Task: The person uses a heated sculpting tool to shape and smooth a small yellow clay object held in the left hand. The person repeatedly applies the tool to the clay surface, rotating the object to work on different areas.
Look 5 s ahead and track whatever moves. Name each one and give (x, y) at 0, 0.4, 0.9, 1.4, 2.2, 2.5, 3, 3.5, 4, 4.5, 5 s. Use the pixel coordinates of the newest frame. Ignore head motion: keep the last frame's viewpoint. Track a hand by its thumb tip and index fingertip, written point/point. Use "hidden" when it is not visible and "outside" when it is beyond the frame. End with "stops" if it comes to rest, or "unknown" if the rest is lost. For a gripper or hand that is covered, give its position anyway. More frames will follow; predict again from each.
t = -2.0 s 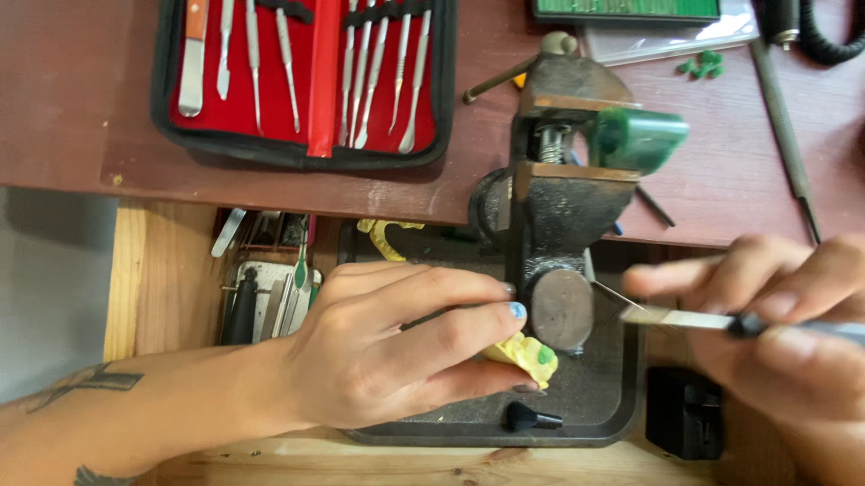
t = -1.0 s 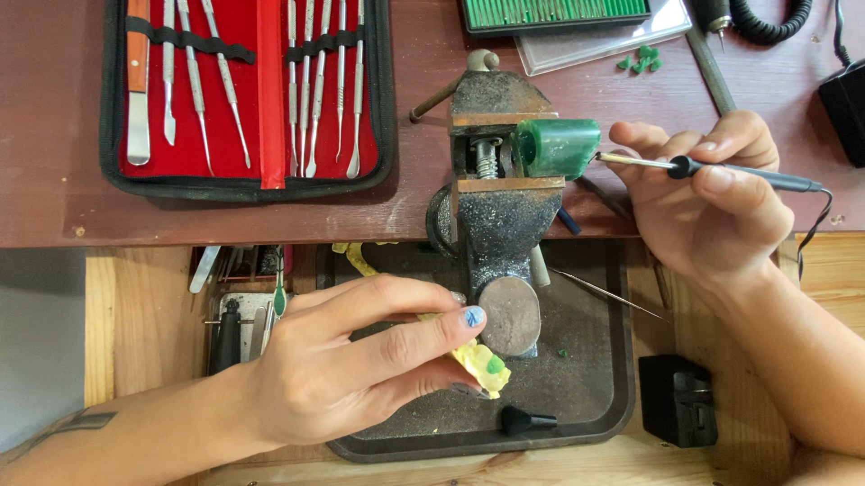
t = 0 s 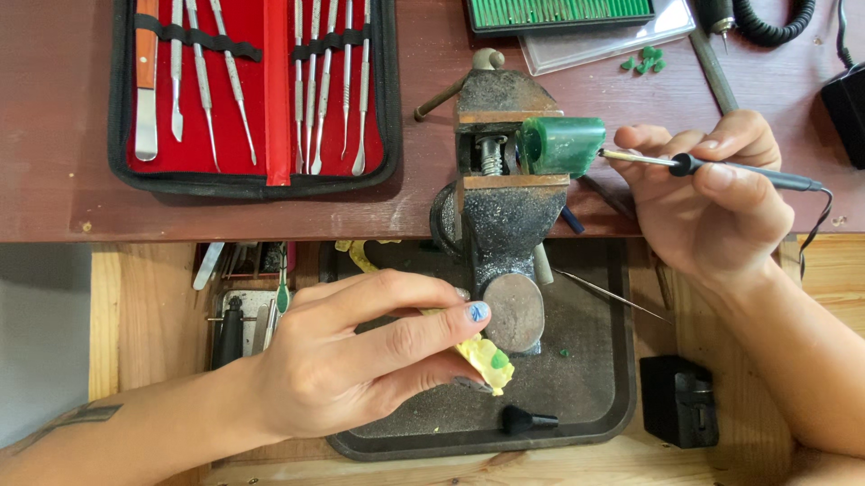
corded heated sculpting pen: (708, 167) (709, 168) (673, 358) (666, 353) (664, 349) (663, 346) (663, 342) stops
right hand: (703, 180)/(704, 159) (705, 182)/(704, 158) (658, 368)/(665, 349) (653, 363)/(659, 348) (650, 359)/(657, 344) (652, 357)/(659, 342) stops

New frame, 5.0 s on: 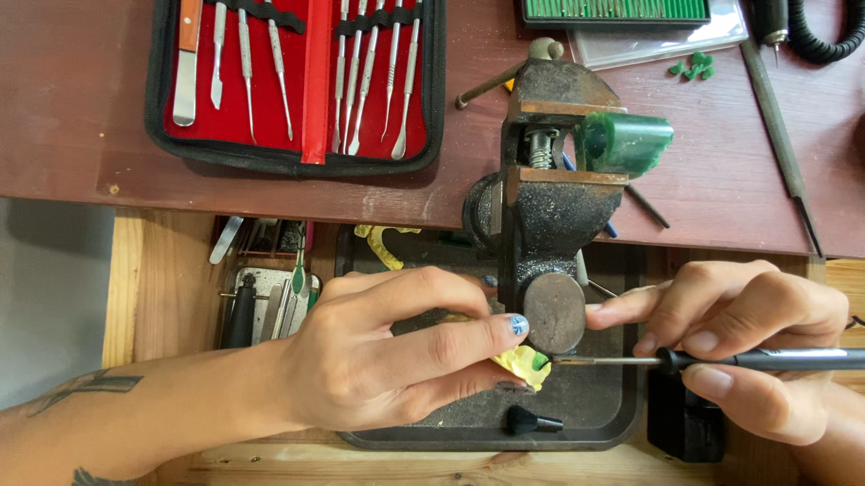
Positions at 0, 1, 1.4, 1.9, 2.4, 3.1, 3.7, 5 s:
corded heated sculpting pen: (715, 360) (715, 363) (753, 338) (780, 184) (772, 184) (754, 186) stops
left hand: (516, 373)/(516, 327) (510, 373)/(516, 325) (515, 374)/(518, 326) (514, 375)/(526, 328) (508, 369)/(525, 320) (503, 356)/(526, 315) (503, 362)/(526, 323) (505, 355)/(531, 313)
right hand: (700, 372)/(708, 355) (698, 372)/(710, 356) (734, 352)/(740, 336) (776, 196)/(776, 177) (766, 194)/(770, 175) (747, 201)/(752, 177) (745, 199)/(754, 175) (744, 193)/(755, 171)

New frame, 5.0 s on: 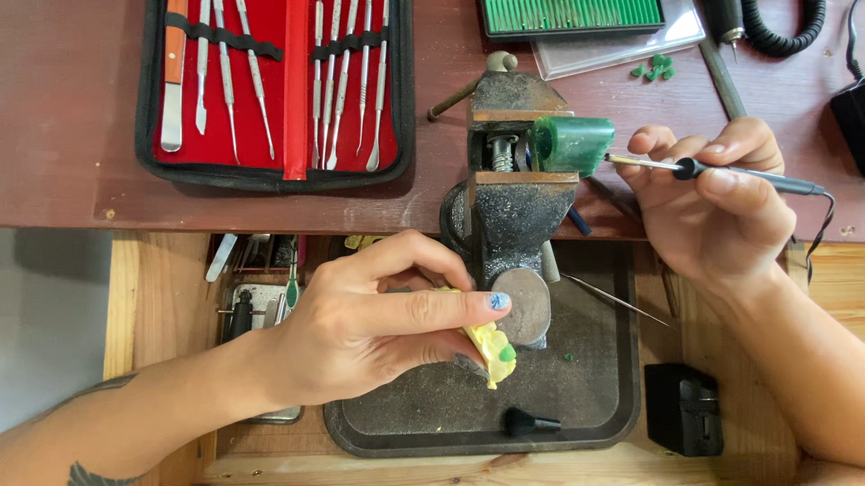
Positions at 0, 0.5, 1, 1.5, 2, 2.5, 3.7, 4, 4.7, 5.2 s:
corded heated sculpting pen: (711, 173) (713, 172) (773, 207) (675, 330) (670, 333) (667, 330) (672, 329) (676, 324) (667, 324) (668, 319)
right hand: (705, 183)/(712, 162) (709, 183)/(713, 161) (777, 219)/(772, 197) (663, 345)/(667, 327) (658, 350)/(662, 332) (653, 348)/(657, 325) (656, 341)/(661, 326) (666, 336)/(662, 322) (655, 336)/(659, 323) (657, 331)/(661, 318)

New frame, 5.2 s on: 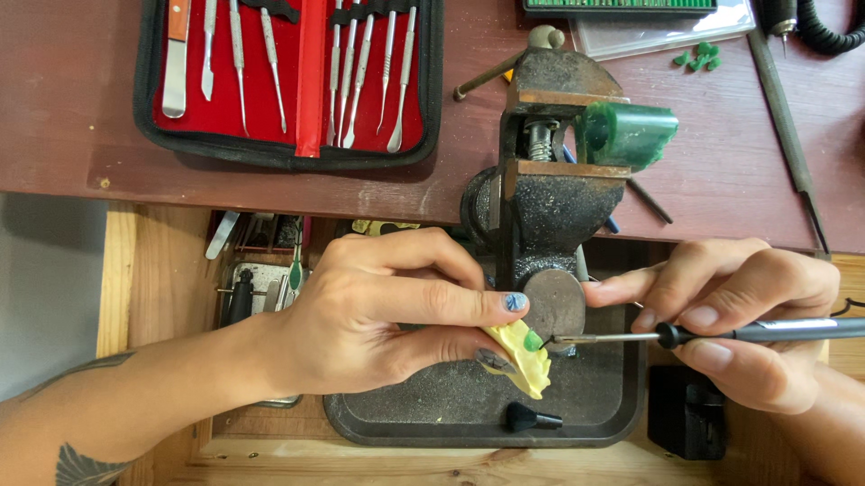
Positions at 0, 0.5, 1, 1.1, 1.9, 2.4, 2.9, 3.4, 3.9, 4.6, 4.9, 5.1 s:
yellow dental model with green wax spot: (515, 344) (514, 346) (514, 346) (514, 345) (512, 341) (517, 340) (494, 333) (506, 334) (504, 333) (498, 329) stops
corded heated sculpting pen: (711, 333) (710, 343) (711, 341) (710, 339) (793, 185) (761, 181) (760, 178) (759, 178) (799, 191) (707, 332) (713, 329) (706, 327)
left hand: (493, 351)/(514, 308) (493, 352)/(515, 306) (492, 350)/(513, 308) (492, 350)/(513, 308) (493, 343)/(500, 299) (470, 337)/(498, 320) (507, 413)/(498, 331) (512, 400)/(509, 323) (518, 415)/(502, 311) (527, 416)/(496, 300) stops
right hand: (696, 345)/(704, 332) (692, 357)/(704, 339) (693, 352)/(704, 339) (691, 350)/(702, 336) (783, 198)/(792, 173) (750, 193)/(763, 168) (751, 193)/(761, 168) (748, 191)/(757, 169) (792, 204)/(793, 171) (691, 348)/(702, 329) stops

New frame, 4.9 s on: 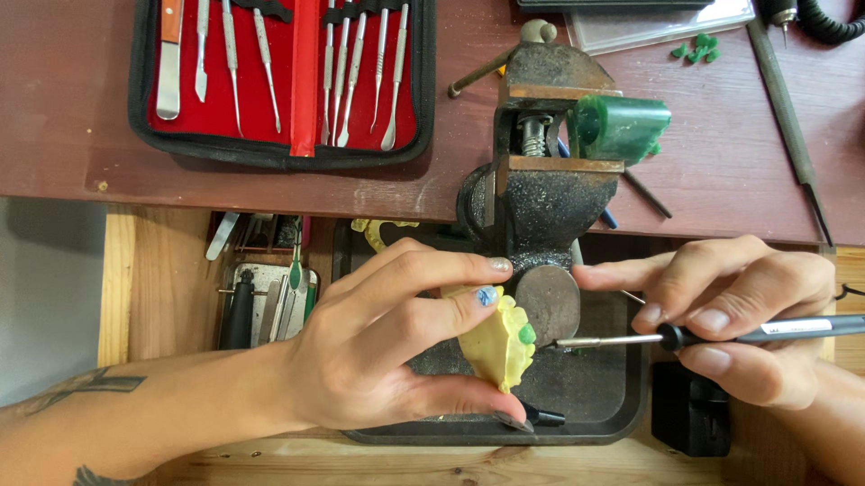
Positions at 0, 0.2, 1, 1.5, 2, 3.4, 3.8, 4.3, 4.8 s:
right hand: (697, 351)/(708, 329) (692, 349)/(703, 331) (687, 353)/(697, 335) (691, 351)/(698, 332) (692, 346)/(692, 327) (690, 350)/(693, 333) (686, 349)/(690, 328) stops

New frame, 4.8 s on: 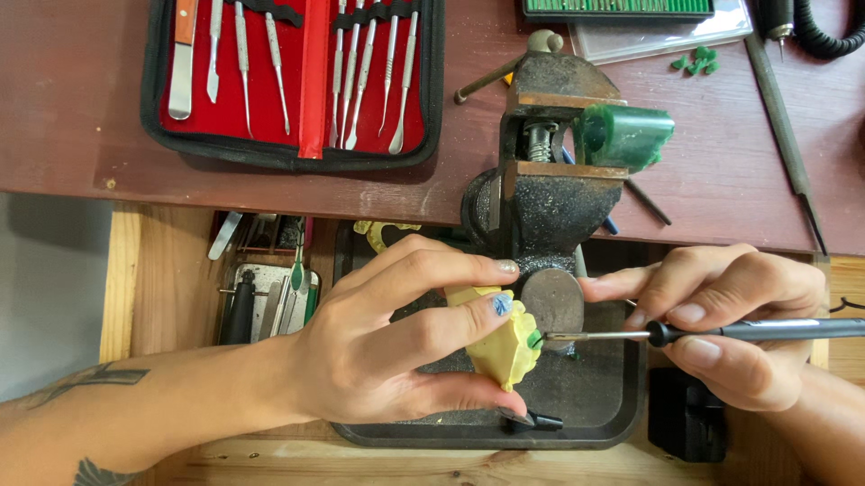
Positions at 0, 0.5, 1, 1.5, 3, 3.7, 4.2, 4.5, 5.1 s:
corded heated sculpting pen: (704, 332) (703, 333) (704, 333) (773, 283) (760, 186) (760, 185) (760, 182) (762, 185) (763, 311)
left hand: (523, 420)/(497, 316) (521, 420)/(495, 315) (521, 421)/(494, 320) (516, 416)/(495, 323) (511, 405)/(501, 324) (511, 403)/(500, 325) (513, 403)/(501, 324) (511, 402)/(503, 324) (517, 409)/(495, 319)
right hand: (688, 343)/(696, 325) (690, 345)/(695, 323) (692, 346)/(692, 327) (775, 297)/(768, 272) (752, 195)/(761, 177) (751, 193)/(760, 178) (752, 192)/(761, 177) (754, 192)/(763, 178) (751, 330)/(744, 307)

